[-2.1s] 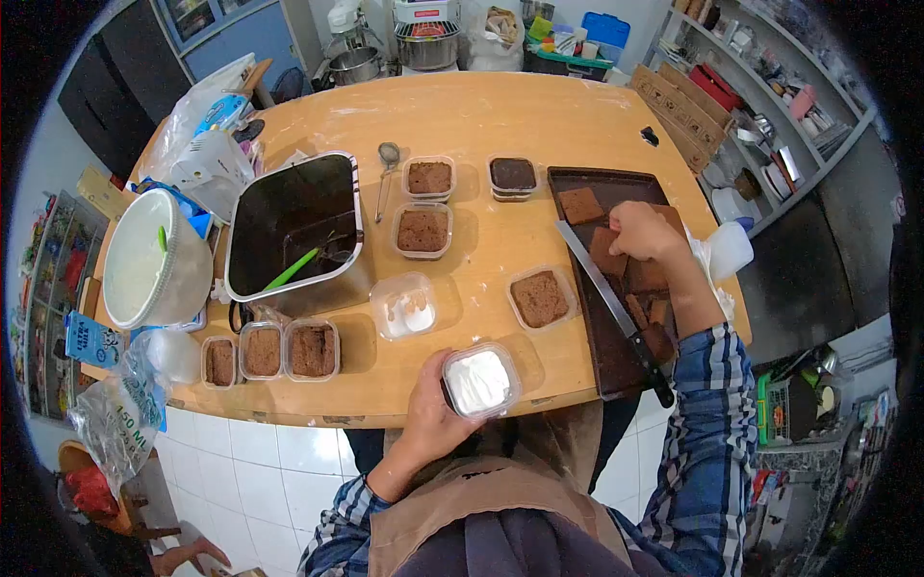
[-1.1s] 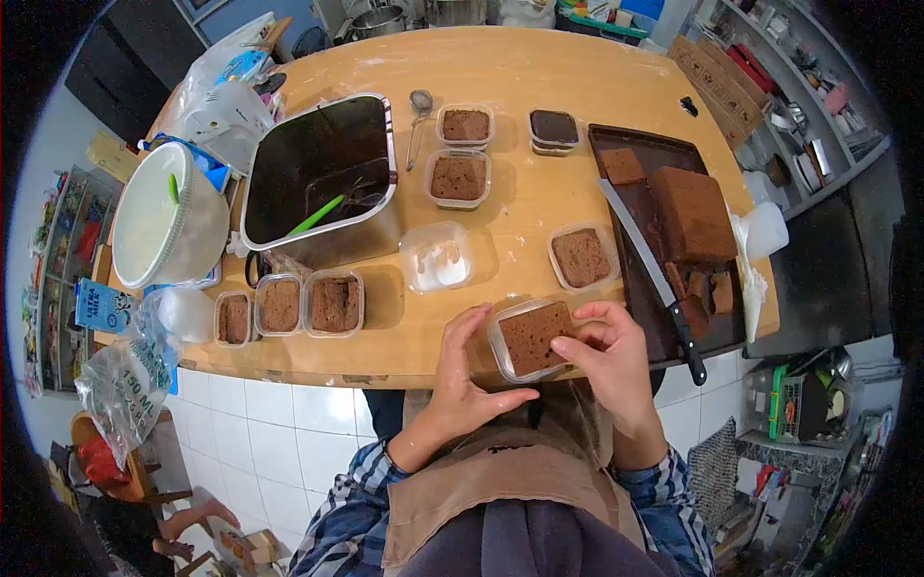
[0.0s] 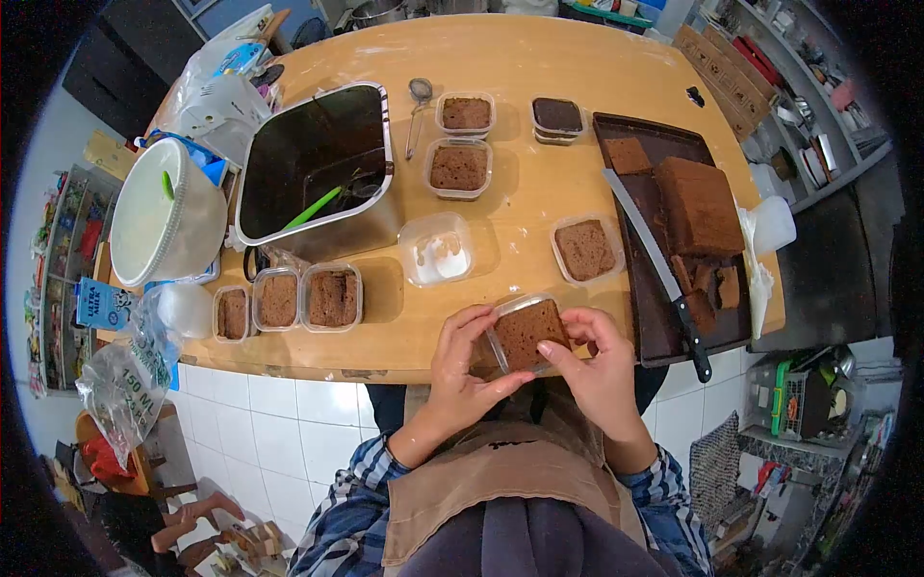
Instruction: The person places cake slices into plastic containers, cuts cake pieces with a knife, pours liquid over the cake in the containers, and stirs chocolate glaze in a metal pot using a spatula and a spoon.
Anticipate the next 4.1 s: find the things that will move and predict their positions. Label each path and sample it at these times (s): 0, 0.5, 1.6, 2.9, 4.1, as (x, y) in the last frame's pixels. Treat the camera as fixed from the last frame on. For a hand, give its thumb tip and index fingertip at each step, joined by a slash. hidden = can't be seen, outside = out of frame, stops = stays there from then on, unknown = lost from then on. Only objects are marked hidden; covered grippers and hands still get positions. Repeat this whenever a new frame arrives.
right hand: (543, 348)/(563, 317) (556, 335)/(559, 317) (558, 327)/(555, 308) (547, 302)/(558, 304) (567, 340)/(574, 334)

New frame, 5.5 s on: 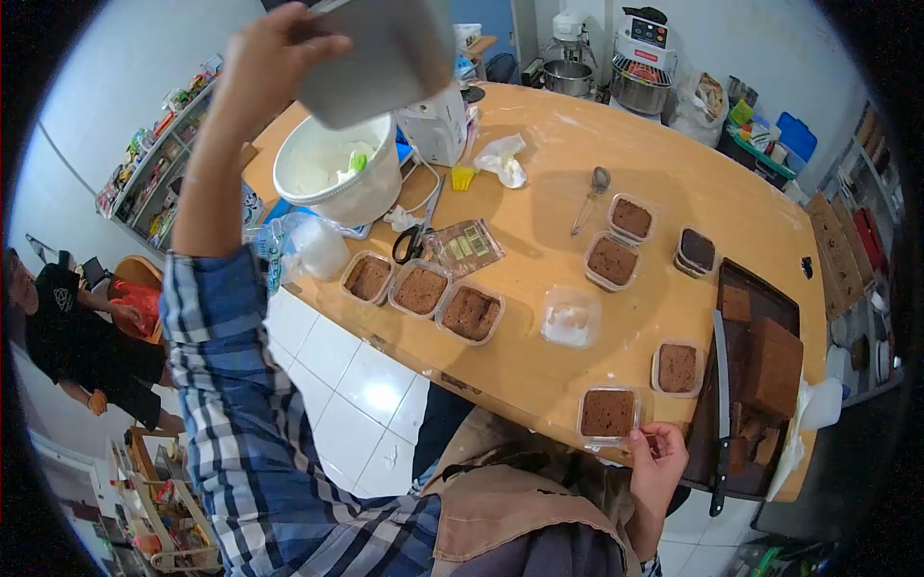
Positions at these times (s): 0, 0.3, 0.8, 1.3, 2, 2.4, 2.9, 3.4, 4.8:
rectangular metal pot: (375, 55) (244, 80) (238, 152) (259, 180) (275, 190) stops
left hand: (341, 42)/(315, 38) (227, 72)/(205, 75) (235, 149)/(222, 143) (263, 176)/(245, 175) (239, 141)/(234, 138) (538, 389)/(551, 332) (586, 452)/(611, 379) (600, 447)/(610, 383) (629, 398)/(624, 397)
right hand: (632, 435)/(643, 431) (626, 437)/(639, 432) (628, 440)/(639, 436) (629, 438)/(639, 435) (629, 441)/(639, 437) (634, 438)/(647, 432) (626, 430)/(637, 427) (634, 425)/(641, 419) (632, 411)/(634, 411)

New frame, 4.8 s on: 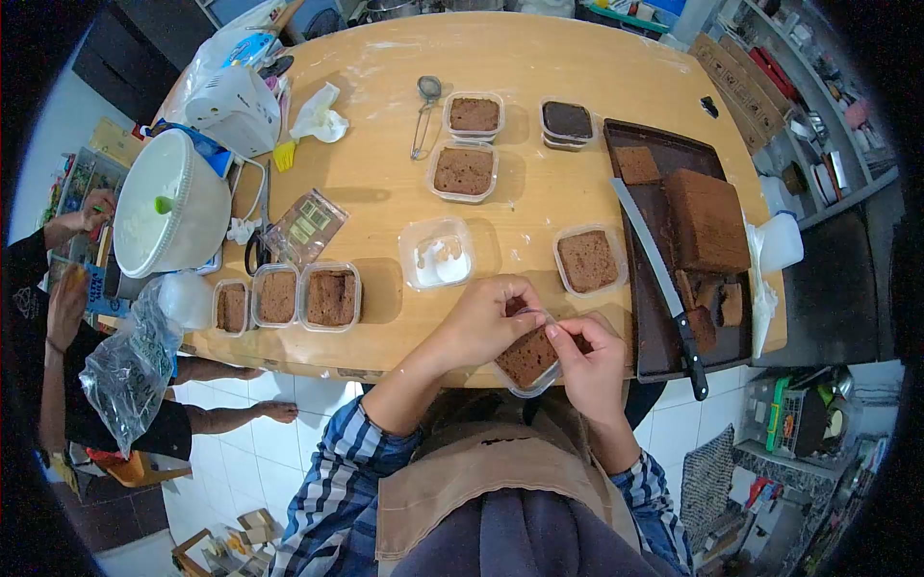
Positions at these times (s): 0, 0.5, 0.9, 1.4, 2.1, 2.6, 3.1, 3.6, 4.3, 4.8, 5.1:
clear square plastic container: (527, 358) (523, 343) (495, 348) (492, 354) (499, 380) (509, 388) (509, 388) (503, 378) (489, 350) (492, 348) (497, 352)
porous chocolate cake slice: (527, 356) (523, 342) (493, 347) (492, 352) (498, 377) (507, 388) (507, 385) (500, 375) (489, 348) (492, 348) (496, 350)
smooth-topped chocolate cake slice: (637, 164) (637, 164) (637, 164) (637, 164) (637, 164) (637, 164) (637, 164) (637, 164) (633, 165) (652, 153) (614, 196)
left hand: (541, 318)/(536, 318) (462, 349)/(507, 296) (428, 317)/(494, 302) (445, 310)/(495, 312) (460, 312)/(520, 334) (473, 317)/(529, 345) (476, 310)/(539, 340) (464, 301)/(532, 333) (447, 326)/(501, 317) (451, 326)/(500, 316) (439, 315)/(504, 309)
right hand: (551, 331)/(555, 329) (561, 330)/(558, 330) (567, 377)/(544, 356) (550, 394)/(514, 385) (523, 420)/(487, 399) (530, 414)/(507, 355) (516, 437)/(494, 384) (493, 456)/(490, 395) (646, 163)/(649, 154) (662, 151)/(669, 146) (638, 198)/(640, 166)

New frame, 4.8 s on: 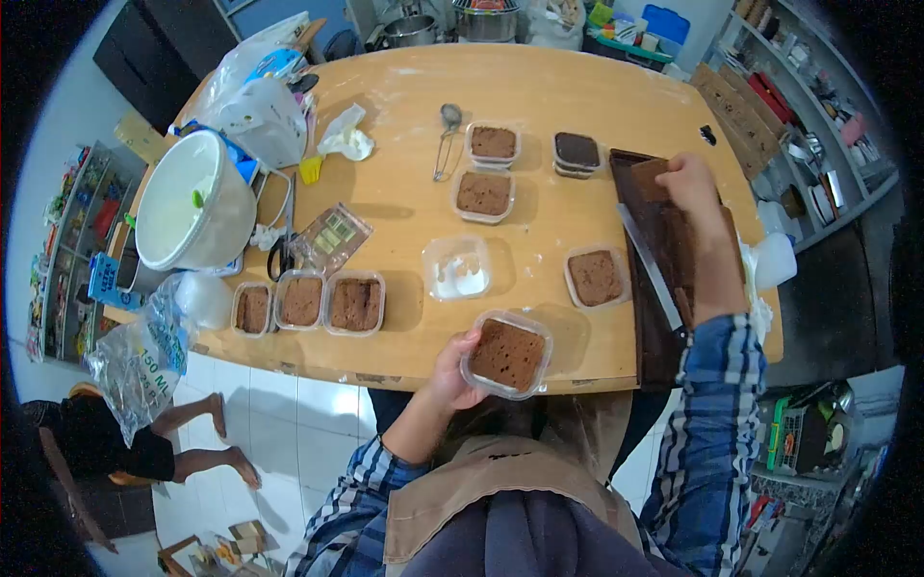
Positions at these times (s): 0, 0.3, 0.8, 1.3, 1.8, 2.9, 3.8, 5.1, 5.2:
porous chocolate cake slice: (507, 355) (510, 357) (501, 352) (493, 347) (484, 341) (509, 327) hidden hidden hidden
smooth-topped chocolate cake slice: (653, 180) (619, 215) (513, 359) (516, 362) (527, 344) (515, 360) (504, 352) (513, 357) (514, 359)
left hand: (471, 332)/(515, 326) (460, 321)/(519, 319) (454, 311)/(526, 319) (462, 314)/(527, 321) (458, 316)/(510, 308) (457, 332)/(501, 308) (436, 328)/(503, 312) (484, 344)/(517, 315) (488, 345)/(517, 316)
right hand: (662, 177)/(669, 173) (639, 215)/(641, 189) (525, 352)/(527, 326) (532, 348)/(530, 324) (542, 347)/(560, 309) (525, 363)/(546, 333) (524, 374)/(518, 340) (505, 388)/(511, 337) (506, 389)/(513, 334)

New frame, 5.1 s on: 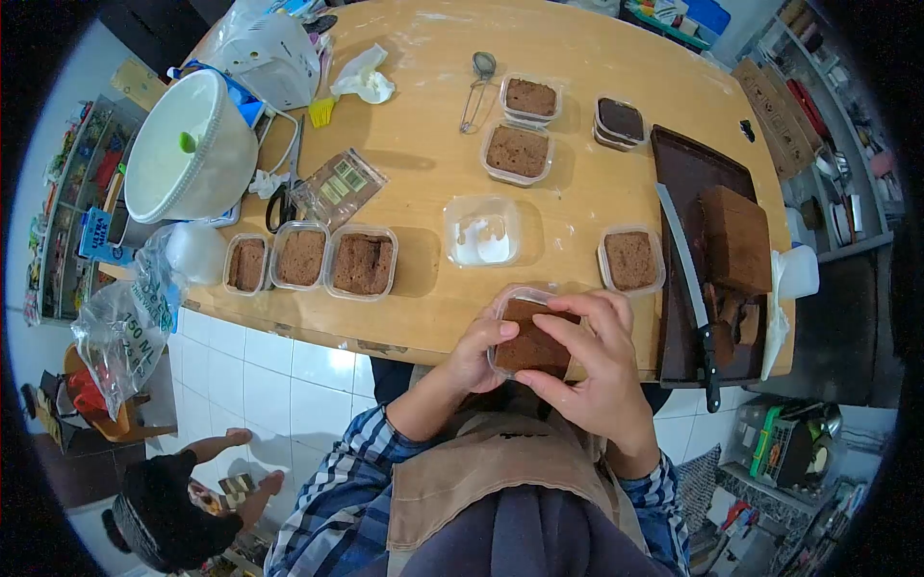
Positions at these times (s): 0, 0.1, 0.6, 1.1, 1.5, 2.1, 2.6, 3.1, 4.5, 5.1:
porous chocolate cake slice: hidden hidden hidden hidden (525, 336) (535, 326) (530, 327) (533, 327) (539, 318) (540, 317)
smooth-topped chocolate cake slice: (534, 338) (535, 340) (538, 345) (537, 343) (545, 337) (687, 193) stops
left hand: (511, 326)/(547, 293) (514, 327)/(547, 294) (523, 345)/(547, 292) (522, 341)/(546, 287) (492, 306)/(547, 291) (497, 298)/(542, 288) (487, 296)/(537, 290) (499, 305)/(541, 290) (513, 312)/(509, 282) (513, 311)/(508, 283)
right hand: (529, 378)/(545, 323) (530, 379)/(546, 319) (534, 376)/(548, 311) (550, 371)/(568, 316) (589, 345)/(605, 310) (686, 284)/(704, 255) (575, 346)/(579, 320) (687, 344)/(708, 320) (738, 338)/(760, 330) (751, 344)/(765, 336)

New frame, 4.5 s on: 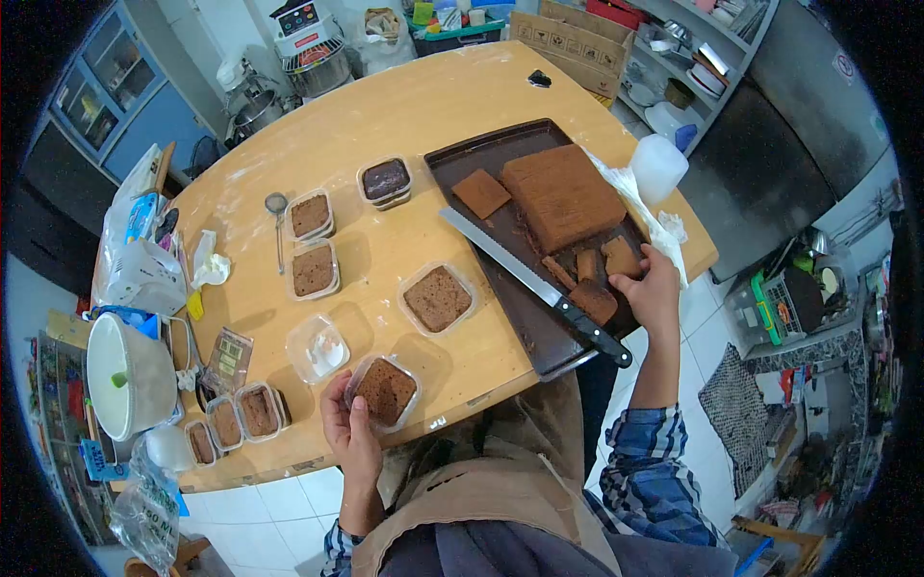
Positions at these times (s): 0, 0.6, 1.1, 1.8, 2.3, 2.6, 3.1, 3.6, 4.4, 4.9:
long serrated knife with black handle: (537, 283) (537, 283) (536, 283) (701, 244) (699, 242) (684, 251) (578, 360) (515, 331) (603, 294) (556, 311)
thick chocolate cake chunk: (593, 301) (593, 301) (593, 301) (597, 303) (600, 305) (534, 287) (495, 319) (490, 315) (516, 323) (510, 329)
left hand: (358, 398)/(347, 377) (355, 398)/(348, 377) (357, 411)/(325, 391) (611, 324)/(600, 281) (602, 325)/(585, 280) (538, 301)/(524, 276) (454, 290)/(498, 282) (442, 282)/(492, 272) (462, 292)/(519, 284) (479, 308)/(495, 299)
right hand: (617, 279)/(640, 252) (631, 275)/(639, 259) (594, 345)/(606, 321) (689, 353)/(701, 337) (678, 355)/(694, 337) (643, 374)/(650, 349) (588, 398)/(588, 378) (567, 417)/(567, 396) (602, 385)/(608, 370) (586, 406)/(592, 375)

